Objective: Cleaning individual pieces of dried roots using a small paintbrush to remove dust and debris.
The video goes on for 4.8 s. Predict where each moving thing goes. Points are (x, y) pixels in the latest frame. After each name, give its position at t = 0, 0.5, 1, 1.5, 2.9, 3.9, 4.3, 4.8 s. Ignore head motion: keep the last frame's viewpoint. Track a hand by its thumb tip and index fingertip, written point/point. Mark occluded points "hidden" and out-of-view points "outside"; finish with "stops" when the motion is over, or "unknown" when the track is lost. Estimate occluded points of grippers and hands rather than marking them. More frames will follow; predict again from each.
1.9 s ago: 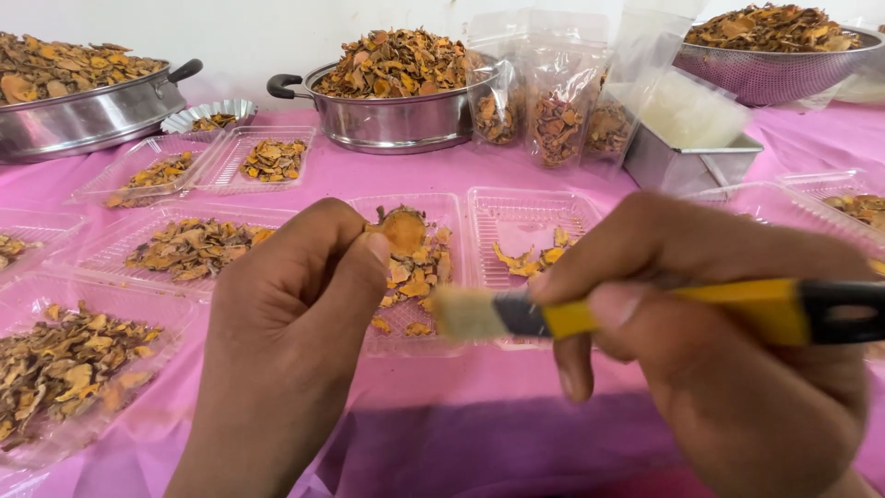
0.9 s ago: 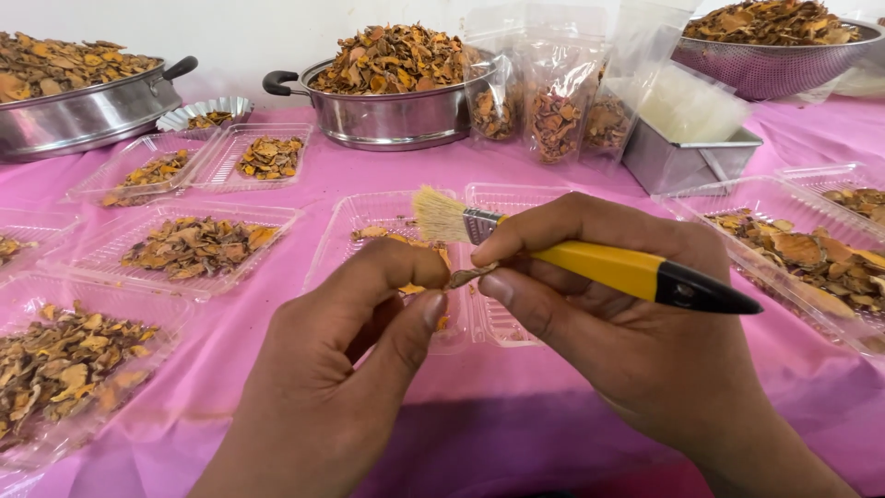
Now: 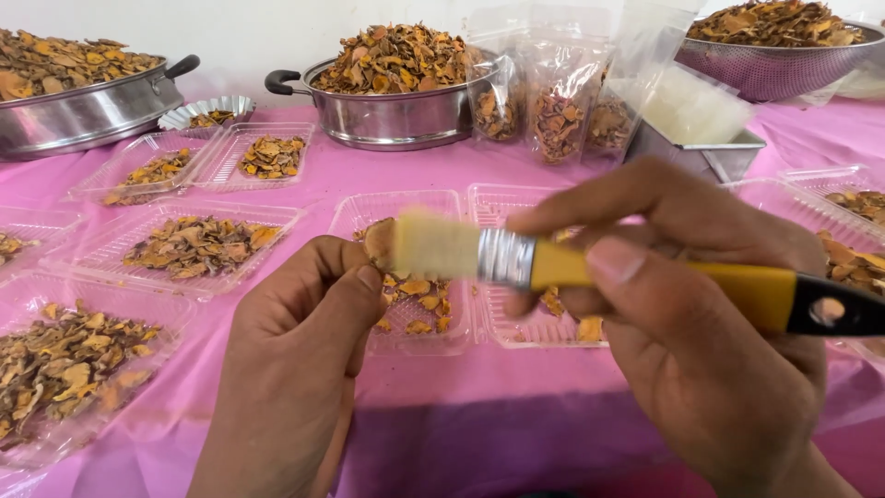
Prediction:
yellow-handled paintbrush: (622, 277) (609, 278) (632, 310) (603, 259) (689, 227) (628, 213) (596, 254) (611, 202)
large round root slice: (384, 242) (396, 243) (387, 242) (373, 230) (629, 309) stops
left hand: (381, 281)/(372, 309) (380, 281)/(376, 298) (375, 272)/(367, 296) (359, 265)/(367, 278) (369, 259)/(399, 254) (393, 206)/(393, 224) (393, 213)/(390, 238) (397, 216)/(401, 220)
right hand: (608, 266)/(528, 232) (539, 300)/(472, 282) (510, 307)/(452, 292) (541, 244)/(485, 239) (628, 214)/(606, 241) (587, 172)/(544, 178) (550, 215)/(510, 227) (527, 205)/(483, 202)

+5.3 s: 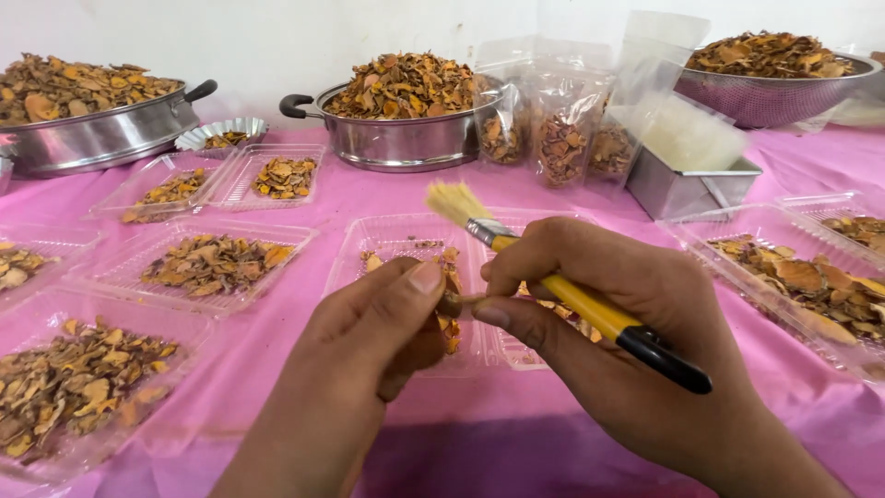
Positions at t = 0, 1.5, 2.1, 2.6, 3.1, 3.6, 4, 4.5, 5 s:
yellow-handled paintbrush: (567, 290) (605, 298) (664, 271) (598, 288) (684, 253) (692, 274) (770, 244) (710, 281) (629, 320)
round orange root slice: (463, 300) hidden (439, 251) (529, 270) (584, 323) stops
elongated orange root slice: hidden hidden hidden hidden hidden hidden (414, 213) (444, 227) (427, 236)
left hand: (428, 278)/(451, 304) (408, 261)/(424, 275) (422, 264)/(442, 270) (508, 302)/(517, 290) (356, 279)/(351, 299) (346, 296)/(340, 306) (392, 216)/(400, 258) (422, 236)/(424, 283) (413, 236)/(431, 269)
right hand: (482, 310)/(491, 298) (577, 267)/(524, 260) (616, 283)/(557, 285) (526, 289)/(524, 277) (636, 239)/(608, 240) (646, 259)/(615, 262) (733, 217)/(722, 200) (664, 280)/(611, 239) (621, 283)/(577, 244)

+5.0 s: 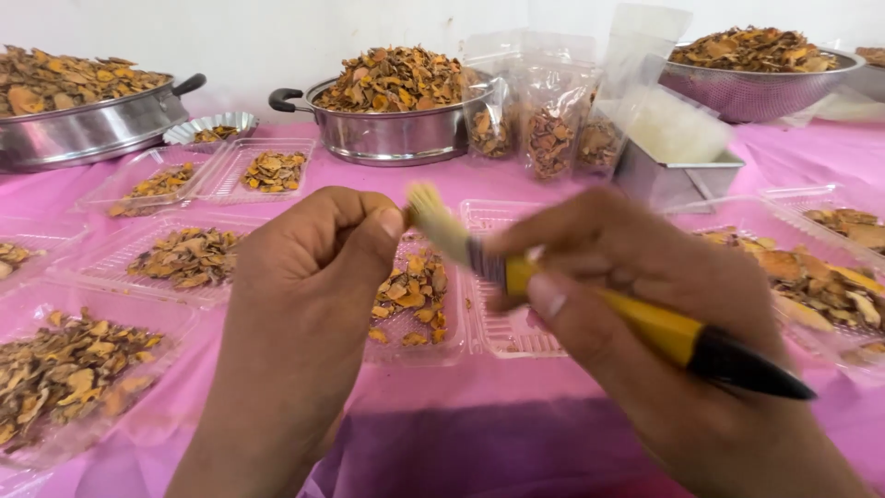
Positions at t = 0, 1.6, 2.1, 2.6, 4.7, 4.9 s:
yellow-handled paintbrush: (602, 297) hidden (716, 320) (692, 342) (685, 244) (653, 259)
elongated orange root slice: (408, 217) hidden hidden hidden (459, 234) (513, 266)
left hand: (394, 218)/(412, 250) outside (471, 496)/(443, 470) outside/(472, 481) (446, 256)/(492, 309) (515, 288)/(539, 342)

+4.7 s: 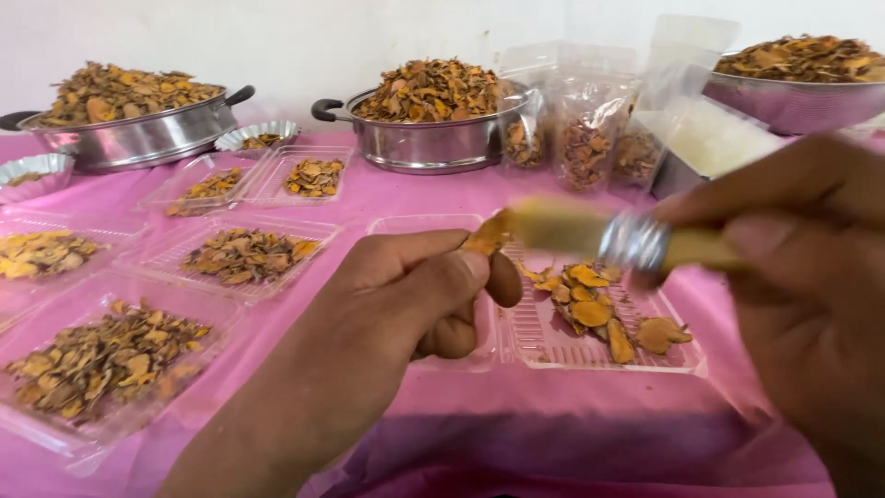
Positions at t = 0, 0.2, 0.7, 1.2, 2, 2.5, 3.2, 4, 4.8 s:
yellow-handled paintbrush: (705, 249) (669, 260) (724, 241) (719, 281) (578, 245) (615, 241) (734, 249) (615, 238) (739, 241)
elongated orange root slice: (487, 235) (537, 266) (632, 315) stops
small brown root piece: hidden hidden hidden hidden (428, 245) (517, 224) (494, 231) (515, 243) (489, 236)
left hand: (474, 254)/(515, 306) (537, 284)/(560, 337) (413, 252)/(410, 281) (422, 265)/(435, 290) (392, 245)/(413, 268) (506, 231)/(523, 255) (490, 241)/(481, 267) (503, 250)/(502, 278) (481, 247)/(485, 265)
right hand: (744, 199)/(708, 202) (611, 243)/(574, 254) (650, 225)/(631, 248) (669, 263)/(642, 278) (514, 242)/(507, 272) (518, 228)/(538, 278) (614, 283)/(581, 281) (515, 257)/(520, 272) (613, 245)/(575, 233)

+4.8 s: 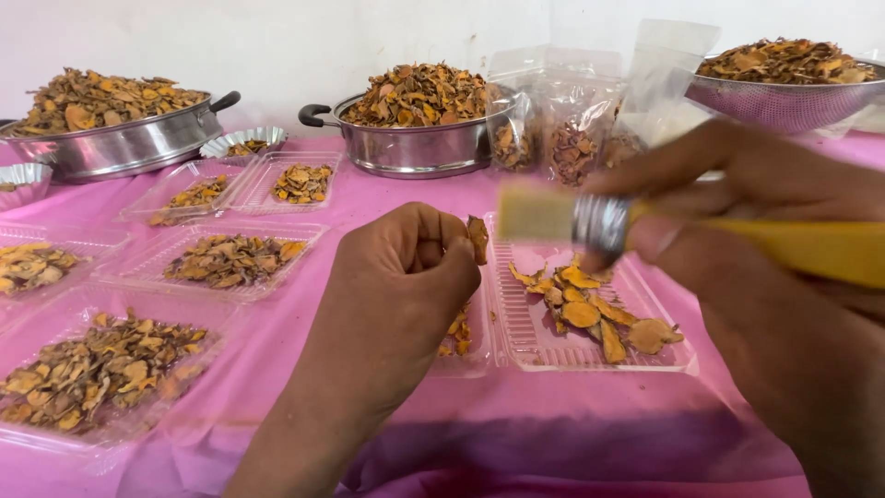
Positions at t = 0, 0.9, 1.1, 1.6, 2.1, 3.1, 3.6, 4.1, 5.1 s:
yellow-handled paintbrush: (712, 238) (672, 247) (668, 262) (674, 279) (686, 277) (556, 230) (611, 198) (622, 251) (569, 222)
small round root slice: hidden hidden hidden hidden (445, 268) (446, 237) (444, 225) (450, 226) (463, 228)
left hand: (470, 250)/(474, 267) (417, 271)/(412, 283) (451, 296)/(449, 313) (438, 283)/(470, 308) (442, 262)/(415, 298) (442, 235)/(477, 251) (435, 235)/(431, 270) (443, 232)/(440, 262) (457, 247)/(458, 277)
right hand: (595, 244)/(560, 234) (608, 231)/(580, 230) (607, 246)/(578, 250) (616, 265)/(580, 273) (628, 258)/(588, 259) (458, 231)/(465, 277) (536, 188)/(517, 163) (562, 226)/(520, 221) (479, 229)/(467, 217)

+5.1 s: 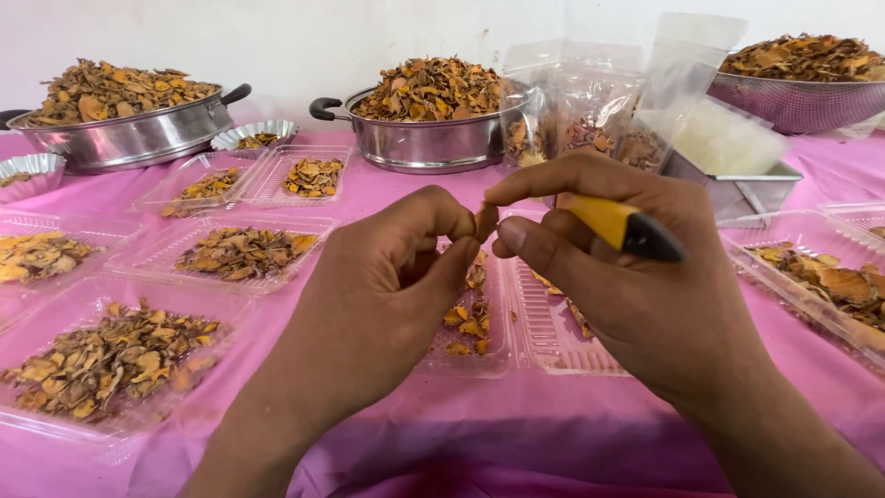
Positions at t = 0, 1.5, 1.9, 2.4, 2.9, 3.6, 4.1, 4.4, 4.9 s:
yellow-handled paintbrush: (597, 216) (681, 240) (699, 258) (678, 259) (714, 189) (711, 249) (709, 283) stops
small round root slice: (485, 221) hidden (462, 241) (471, 241) (479, 241) hidden hidden hidden hidden
left hand: (478, 241)/(478, 272) (469, 274)/(447, 301) (455, 258)/(432, 292) (464, 259)/(450, 293) (470, 255)/(487, 263) (409, 275)/(420, 286) (397, 287)/(406, 312) (385, 263)/(400, 280) (382, 267)/(398, 289)
right hand: (503, 222)/(490, 210) (713, 172)/(667, 156) (696, 204)/(647, 230) (699, 200)/(657, 226) (661, 180)/(610, 199) (664, 237)/(629, 242) (670, 283)/(634, 285) stops

